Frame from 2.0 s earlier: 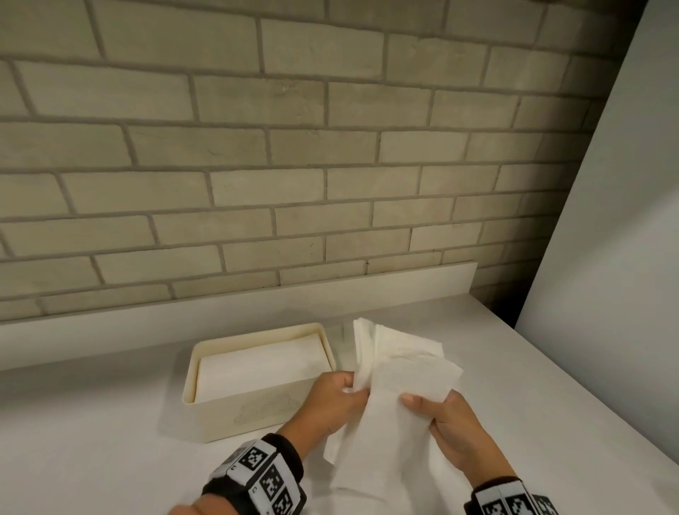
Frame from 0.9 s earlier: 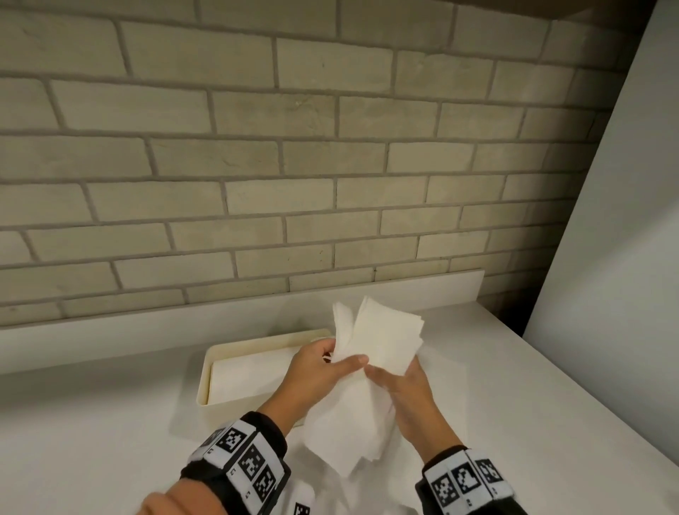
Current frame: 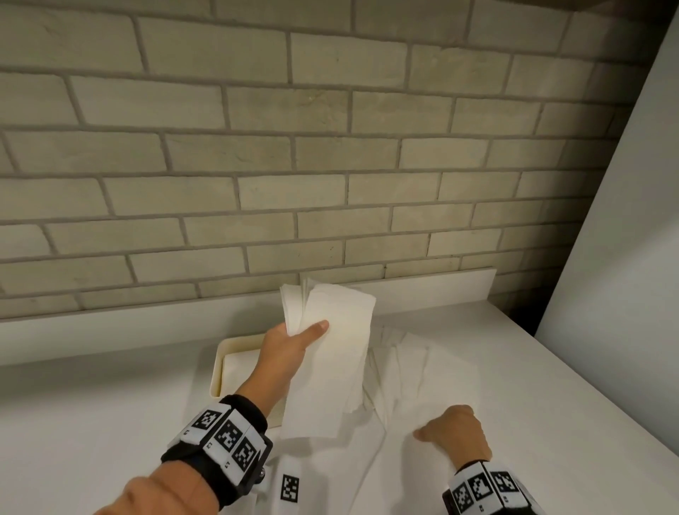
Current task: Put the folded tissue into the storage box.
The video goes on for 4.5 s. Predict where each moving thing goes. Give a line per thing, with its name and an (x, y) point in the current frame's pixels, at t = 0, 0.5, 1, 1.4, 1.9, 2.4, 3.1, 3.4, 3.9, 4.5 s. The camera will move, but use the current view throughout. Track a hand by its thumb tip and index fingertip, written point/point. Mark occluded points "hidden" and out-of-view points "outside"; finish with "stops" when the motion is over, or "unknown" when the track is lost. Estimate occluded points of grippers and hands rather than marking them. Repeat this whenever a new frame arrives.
stack of white folded tissues: (327, 356) (335, 358) (332, 372) (319, 375) (308, 370) (284, 328) (273, 340) (253, 353) (241, 362) (239, 366)
left hand: (328, 322)/(324, 320) (336, 333)/(329, 323) (329, 326)/(330, 324) (327, 329)/(322, 325) (313, 328)/(317, 318) (240, 335)/(205, 299) (199, 317)/(227, 317) (160, 325)/(186, 333) (176, 327)/(172, 337) (204, 329)/(202, 345)
right hand: (414, 438)/(457, 427) (426, 443)/(436, 440) (351, 362)/(351, 331) (321, 331)/(346, 284) (289, 391)/(302, 316) (324, 315)/(333, 310) (306, 330)/(314, 324) (291, 341)/(302, 335) (271, 358)/(291, 337) (270, 346)/(279, 337)

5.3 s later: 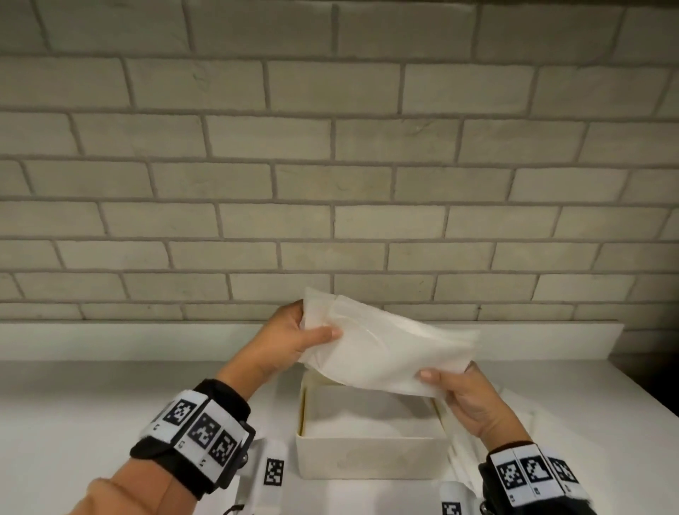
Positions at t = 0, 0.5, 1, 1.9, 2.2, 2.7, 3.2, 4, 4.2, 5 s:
stack of white folded tissues: (384, 348) (393, 396) (383, 402) (374, 384) (374, 393) (375, 397) (370, 376) (374, 393) stops
left hand: (340, 332)/(341, 313) (359, 406)/(340, 358) (348, 397)/(341, 367) (340, 387)/(340, 376) (350, 410)/(344, 377) (355, 410)/(347, 367) (342, 389)/(350, 378) (354, 387)/(330, 346) (348, 387)/(323, 343) (360, 393)/(333, 349)
right hand: (426, 388)/(413, 347) (429, 405)/(432, 379) (423, 411)/(424, 388) (407, 397)/(413, 363) (405, 407)/(413, 377) (406, 405)/(422, 385) (396, 384)/(401, 349) (407, 401)/(408, 375) (408, 407)/(410, 359) (408, 407)/(409, 371)

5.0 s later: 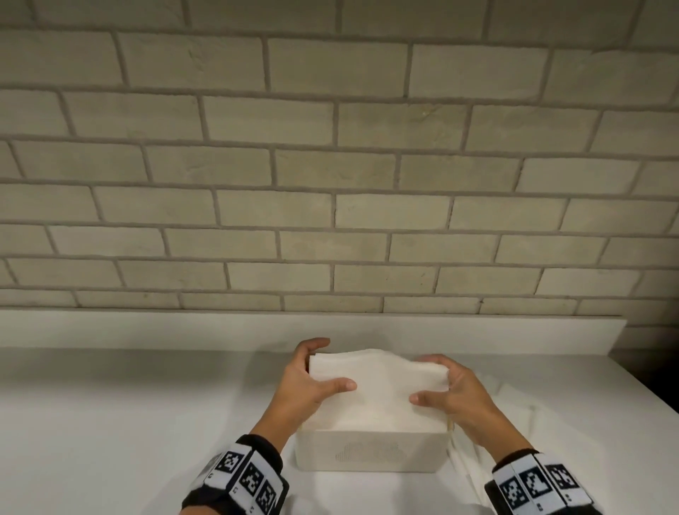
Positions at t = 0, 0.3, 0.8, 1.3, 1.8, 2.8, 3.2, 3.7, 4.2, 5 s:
stack of white folded tissues: (378, 388) (378, 389) (373, 400) (396, 414) (396, 414) (396, 414) (396, 414) (396, 414) hidden hidden
stack of white folded tissues: (507, 414) (507, 414) (507, 414) (507, 414) (522, 456) (589, 473) (529, 439) (414, 397) (373, 387) (383, 388)
left hand: (359, 385)/(333, 340) (343, 396)/(332, 357) (331, 383)/(327, 342) (359, 407)/(369, 389) (518, 496)/(465, 469) (598, 489)/(547, 402) (497, 379)/(499, 376) (398, 367)/(390, 349) (337, 385)/(313, 345) (350, 382)/(315, 340)
right hand: (407, 401)/(410, 364) (414, 403)/(412, 375) (408, 386)/(417, 343) (469, 404)/(468, 393) outside (599, 449)/(565, 467) (515, 448)/(499, 409) (421, 452)/(409, 405) (405, 395)/(412, 361) (405, 390)/(419, 355)

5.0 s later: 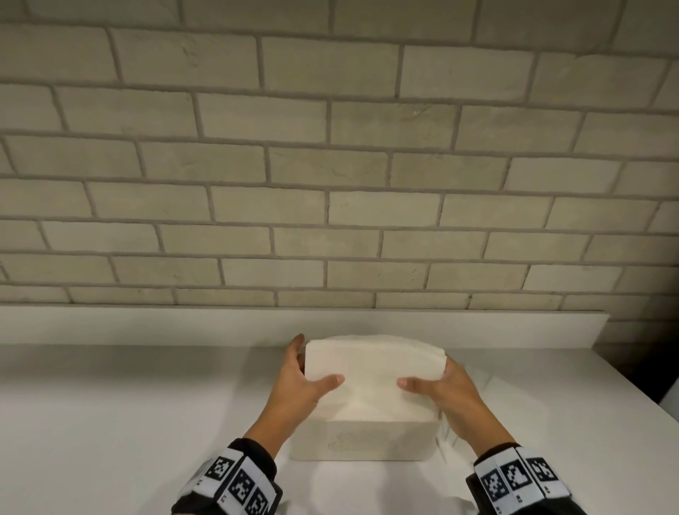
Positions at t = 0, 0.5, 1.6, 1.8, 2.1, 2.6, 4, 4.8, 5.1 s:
stack of white folded tissues: (373, 377) (374, 381) (364, 390) (364, 391) (389, 398) stops
stack of white folded tissues: (504, 406) (504, 406) (504, 406) (504, 406) (504, 406) (538, 466) (564, 482) (515, 456) (440, 392)
left hand: (343, 374)/(309, 334) (344, 381)/(319, 337) (314, 381)/(305, 374) (301, 391)/(298, 384) (386, 365)/(392, 354) (512, 495)/(458, 456) (520, 490)/(505, 458) (519, 423)/(501, 404) (420, 355)/(411, 345)
right hand: (395, 381)/(410, 348) (398, 393)/(406, 358) (406, 381)/(402, 381) (405, 385)/(398, 380) (471, 411)/(469, 396) (527, 492)/(536, 506) outside (486, 390)/(479, 379) (434, 423)/(436, 368)

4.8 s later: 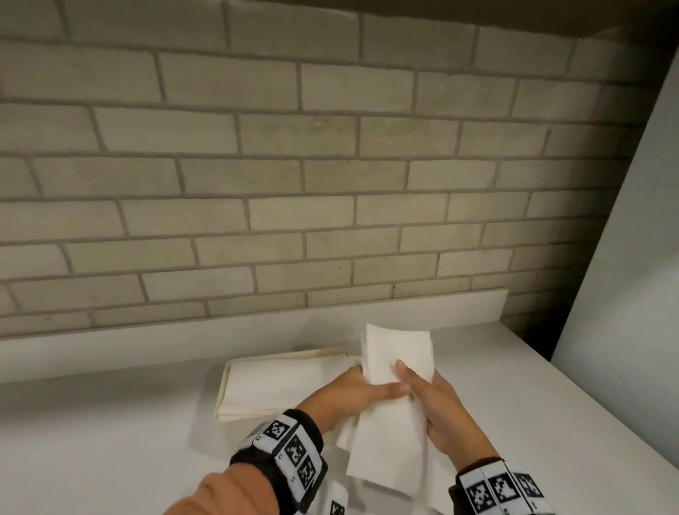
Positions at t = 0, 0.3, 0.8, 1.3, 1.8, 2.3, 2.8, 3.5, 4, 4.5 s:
stack of white folded tissues: (393, 409) (336, 366) (291, 353) (286, 362) (289, 362) (289, 363) (289, 382) (284, 382) (282, 395) (282, 395)
left hand: (413, 386)/(406, 375) (333, 341)/(330, 334) (255, 359)/(242, 333) (259, 355)/(242, 331) (265, 366)/(254, 352) (262, 369)/(251, 354) (251, 374)/(247, 343) (229, 384)/(231, 379) outside outside
right hand: (391, 364)/(389, 355) (345, 399)/(351, 352) (335, 354)/(342, 331) (324, 374)/(325, 340) (322, 373)/(329, 356) (323, 373)/(328, 356) (333, 368)/(328, 347) (332, 389)/(344, 382) outside unknown

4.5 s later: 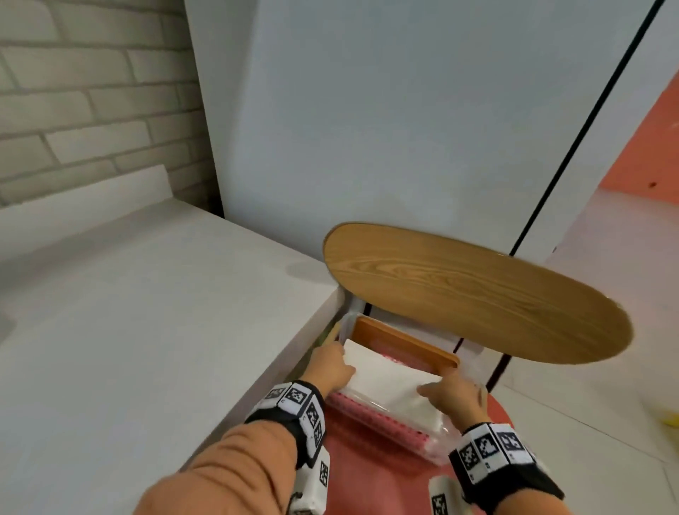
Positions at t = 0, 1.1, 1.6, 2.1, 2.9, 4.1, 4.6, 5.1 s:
stack of white folded tissues: (390, 384) (355, 312) outside outside outside outside outside outside
left hand: (353, 366)/(346, 354) (369, 335)/(360, 279) outside outside outside outside outside outside
right hand: (420, 387)/(436, 383) (382, 317)/(374, 314) (96, 272)/(85, 250) outside outside outside outside outside

